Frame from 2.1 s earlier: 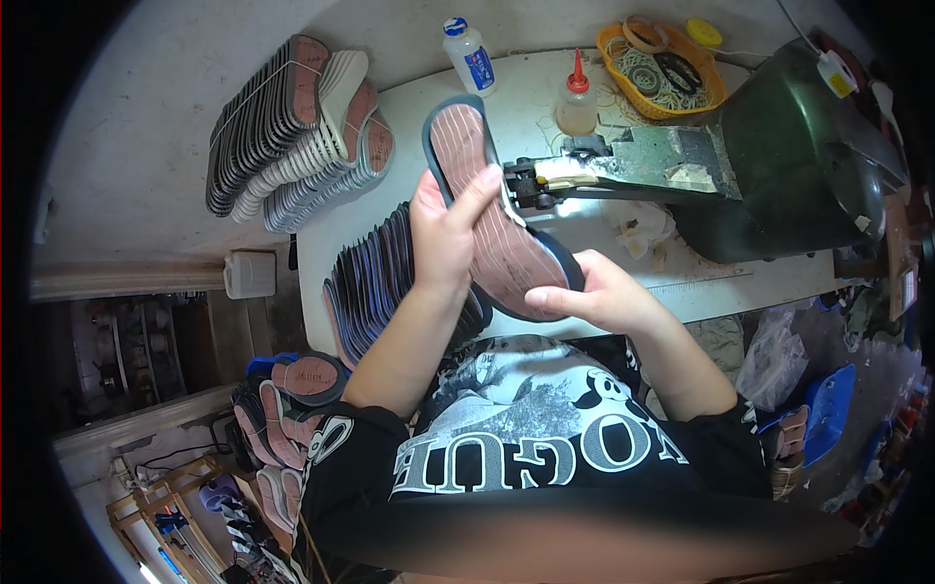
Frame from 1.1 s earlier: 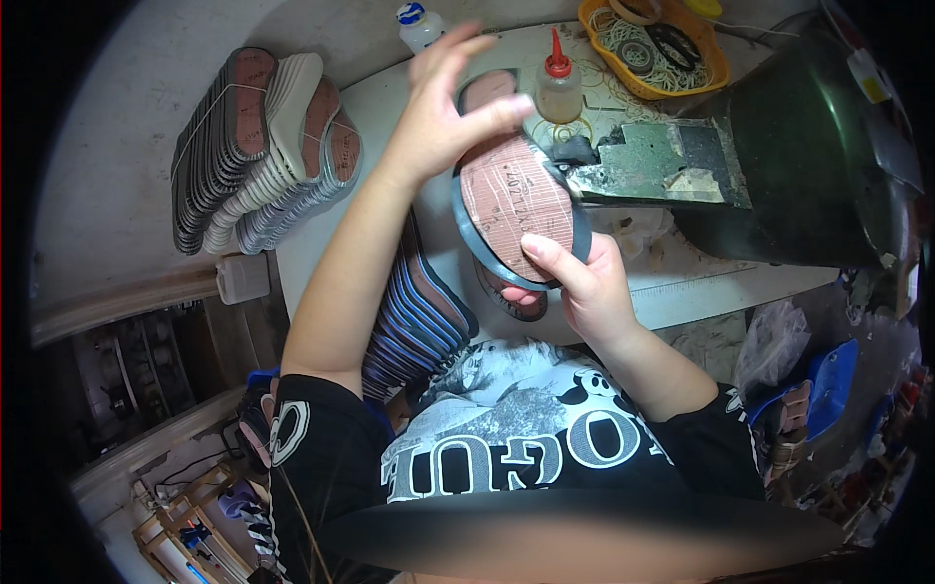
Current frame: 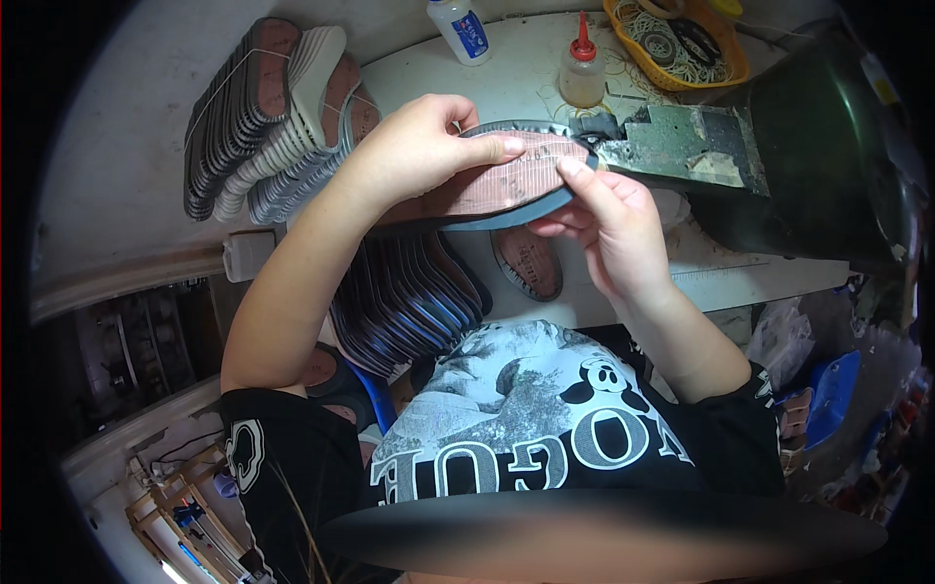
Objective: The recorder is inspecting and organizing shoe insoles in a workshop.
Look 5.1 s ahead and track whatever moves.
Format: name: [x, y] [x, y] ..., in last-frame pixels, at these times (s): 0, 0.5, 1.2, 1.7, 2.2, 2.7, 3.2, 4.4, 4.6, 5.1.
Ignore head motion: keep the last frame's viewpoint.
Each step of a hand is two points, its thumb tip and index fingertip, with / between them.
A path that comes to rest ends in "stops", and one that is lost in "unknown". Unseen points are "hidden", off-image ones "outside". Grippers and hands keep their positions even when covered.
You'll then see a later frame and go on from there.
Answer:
pink insole with dark gray edging: [475, 187] [553, 237] [548, 192] [537, 132] [523, 148] [492, 244] [581, 221] [513, 278] stops
pink insole with dark gray edging: hidden hidden hidden hidden hidden hidden hidden [455, 227] [431, 270] [484, 240]
left hand: [513, 150]/[470, 152] [551, 157]/[523, 205] [519, 115]/[493, 147] [530, 68]/[494, 29] [542, 162]/[507, 129] [550, 160]/[510, 190] [564, 141]/[505, 199] [421, 235]/[386, 205] [375, 223]/[427, 204] [501, 228]/[495, 203]
right hand: [575, 164]/[545, 177] [563, 223]/[549, 213] [547, 289]/[531, 302] [560, 196]/[527, 213] [582, 176]/[535, 192] [580, 160]/[547, 174] [627, 272]/[600, 275] [491, 290]/[509, 290] [514, 344]/[516, 332] [510, 302]/[517, 312]

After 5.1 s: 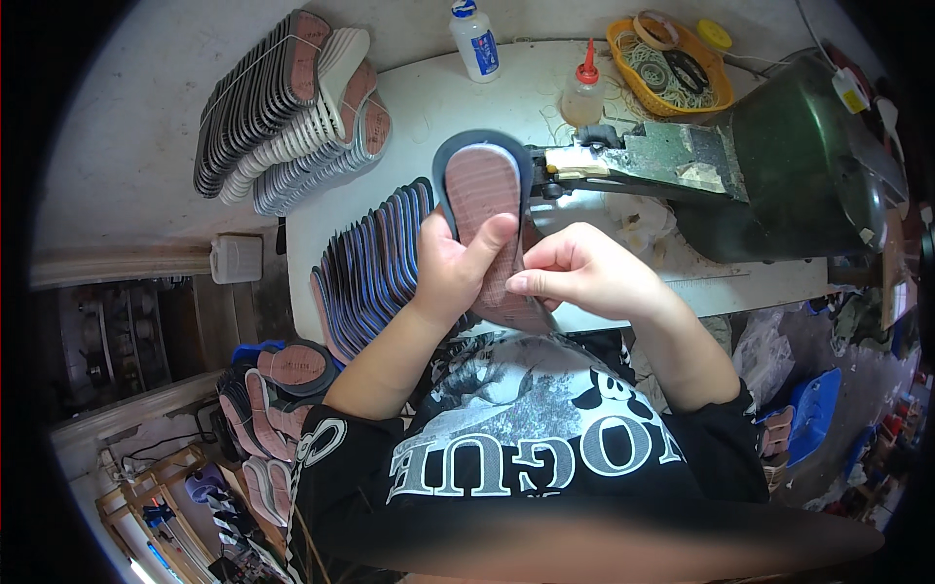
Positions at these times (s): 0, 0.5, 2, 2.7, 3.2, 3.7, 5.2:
pink insole with dark gray edging: [492, 234] [539, 188] [499, 173] [550, 231] [559, 206] [561, 161] [497, 230]
left hand: [511, 222]/[503, 203] [542, 118]/[530, 109] [550, 161]/[514, 149] [561, 148]/[514, 200] [553, 142]/[519, 170] [543, 89]/[503, 120] [558, 167]/[514, 177]
right hand: [515, 292]/[519, 306] [569, 272]/[548, 264] [581, 169]/[546, 185] [568, 203]/[549, 204] [560, 262]/[547, 265] [571, 207]/[551, 226] [590, 166]/[561, 183]

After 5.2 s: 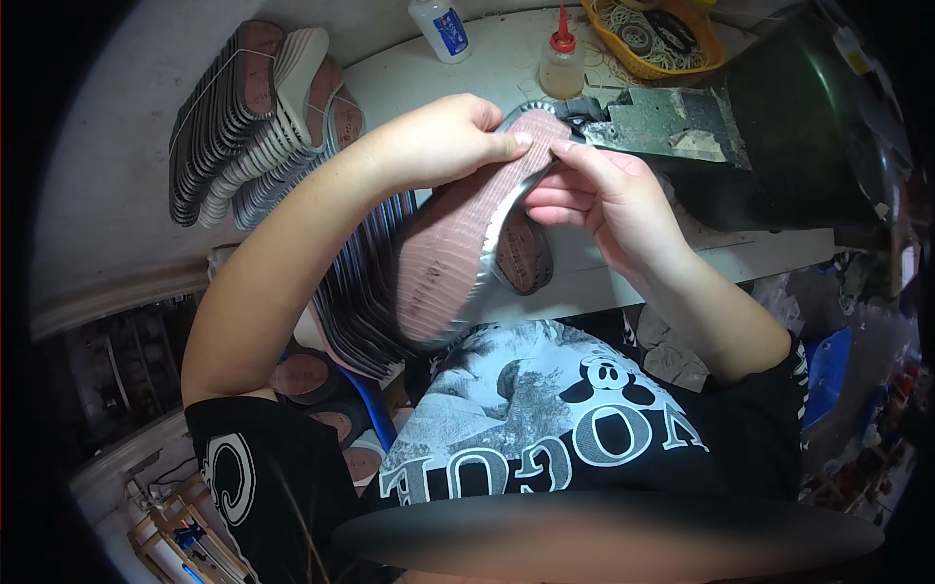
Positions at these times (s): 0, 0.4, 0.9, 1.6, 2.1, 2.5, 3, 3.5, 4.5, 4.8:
pink insole with dark gray edging: [475, 222] [578, 187] [486, 191] [454, 292] [461, 291] [477, 294] [485, 295] [505, 317] [551, 199] [500, 176]
left hand: [534, 147]/[489, 161] [543, 130]/[489, 173] [456, 104]/[479, 122] [490, 216]/[500, 174] [486, 217]/[501, 173] [476, 215]/[495, 179] [510, 224]/[514, 182] [516, 215]/[518, 185] [527, 106]/[495, 118] [484, 83]/[461, 104]
right hand: [569, 143]/[540, 163] [608, 255]/[582, 260] [542, 238]/[520, 244] [565, 250]/[566, 244] [534, 257]/[555, 250] [531, 267]/[546, 256] [540, 253]/[560, 247] [560, 232]/[572, 254] [592, 253]/[568, 246] [559, 215]/[539, 212]

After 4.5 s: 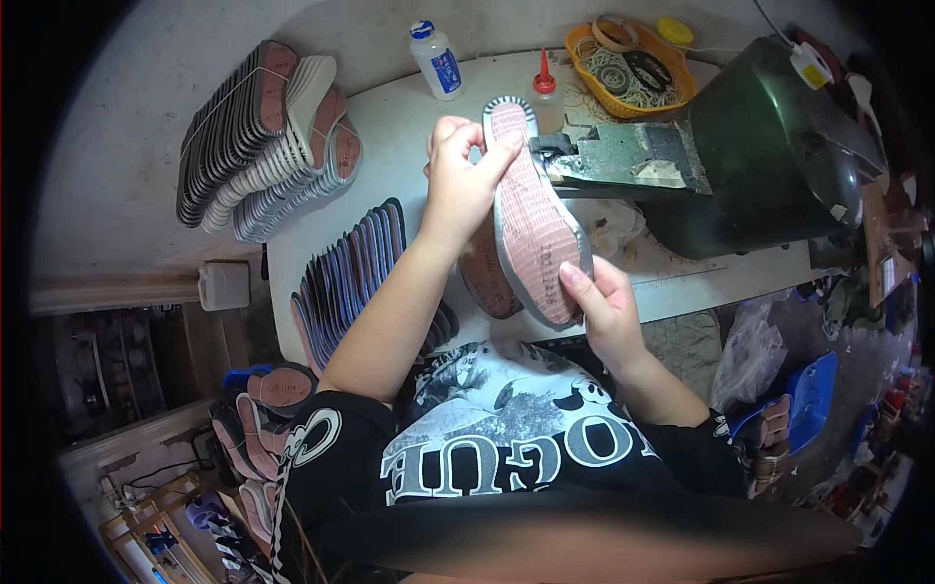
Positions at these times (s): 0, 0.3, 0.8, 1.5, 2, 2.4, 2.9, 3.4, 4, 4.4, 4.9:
pink insole with dark gray edging: [530, 215] [495, 193] [445, 259] stops
pink insole with dark gray edging: hidden hidden [415, 266] [415, 266] [420, 255] [461, 282] [488, 296] [479, 216] [525, 189] [503, 177] [490, 170]
left hand: [515, 144]/[487, 154] [479, 122]/[457, 141] [417, 272]/[387, 242] [405, 263]/[388, 244] [399, 262]/[386, 249] [377, 247]/[386, 241] [487, 240]/[507, 221] [493, 190]/[477, 162] [523, 136]/[506, 126] [510, 117]/[467, 66] [495, 168]/[489, 140]
right hand: [568, 273]/[547, 269] [539, 238]/[521, 237] [463, 292]/[489, 295] [442, 273]/[444, 259] [448, 288]/[449, 284] [523, 315]/[504, 302] [499, 282]/[483, 294] [502, 270]/[500, 268] [551, 267]/[525, 271] [529, 232]/[499, 235] [523, 203]/[497, 201]

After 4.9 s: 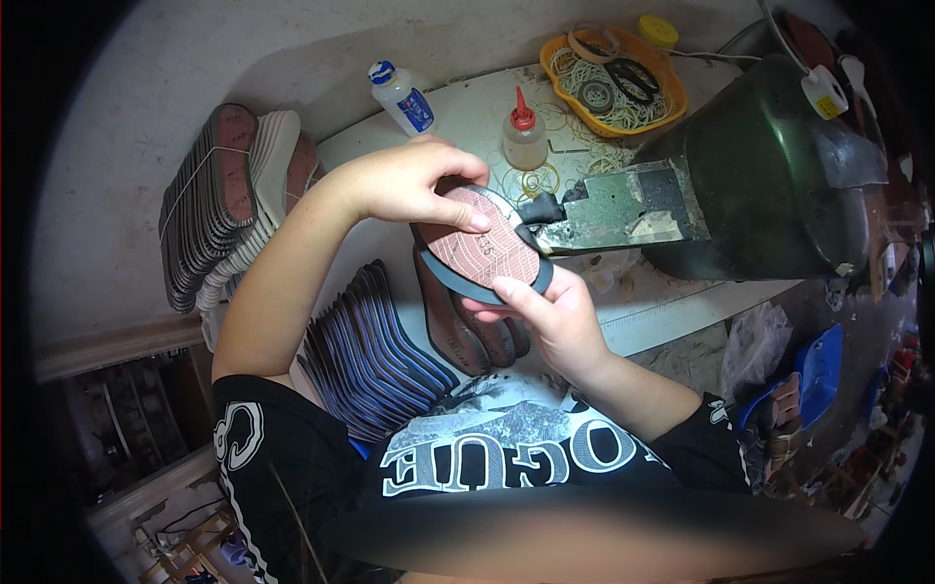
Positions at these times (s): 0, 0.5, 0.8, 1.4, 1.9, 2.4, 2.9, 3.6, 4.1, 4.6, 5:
pink insole with dark gray edging: [470, 237] [435, 264] [439, 261] [439, 283] [480, 305] [520, 292] [512, 265] [492, 212] [478, 234] [470, 318] [537, 298]
left hand: [476, 229]/[467, 192] [465, 239]/[431, 226] [467, 234]/[446, 217] [465, 239]/[445, 229] [485, 237]/[472, 245] [495, 244]/[443, 268] [479, 200]/[450, 219] [499, 217]/[507, 176] [483, 222]/[462, 214] [501, 242]/[477, 268] [512, 230]/[470, 278]
right hand: [508, 275]/[481, 269] [519, 251]/[493, 267] [517, 236]/[493, 252] [516, 222]/[497, 240] [515, 226]/[497, 230] [516, 282]/[503, 286] [529, 344]/[517, 350] [511, 252]/[484, 262] [525, 233]/[491, 255] [522, 248]/[500, 267] [579, 339]/[562, 333]

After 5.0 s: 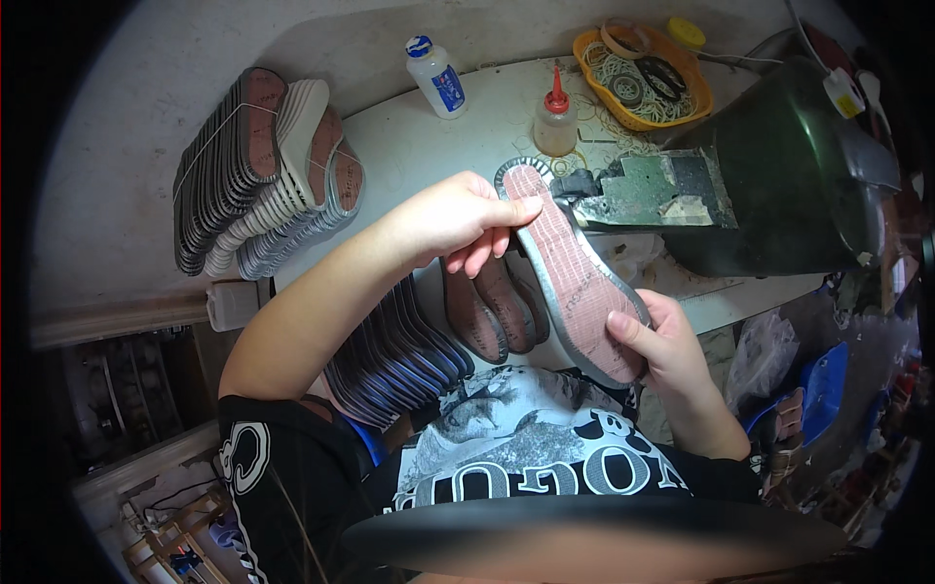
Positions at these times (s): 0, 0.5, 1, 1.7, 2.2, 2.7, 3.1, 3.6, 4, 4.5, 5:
pink insole with dark gray edging: [567, 274] [451, 265] [440, 296] [444, 298] stops
pink insole with dark gray edging: hidden hidden [419, 317] [434, 273] [497, 313] [513, 241] [534, 223] [506, 212] [480, 219] [485, 276] [532, 275]
left hand: [544, 205]/[497, 252] [429, 187]/[468, 205] [402, 258]/[359, 224] [403, 276]/[381, 241] [508, 283]/[513, 250] [503, 162]/[494, 147] [533, 148]/[512, 141] [522, 208]/[515, 170] [510, 203]/[480, 185] [511, 209]/[483, 236] [523, 233]/[499, 259]
right hand: [607, 319]/[588, 315] [480, 358]/[496, 345] [490, 328]/[513, 293] [468, 334]/[485, 333] [521, 357]/[512, 355] [551, 315]/[532, 305] [558, 294]/[539, 295] [546, 242]/[518, 252] [548, 228]/[519, 233] [561, 211]/[536, 226] [551, 238]/[538, 254]

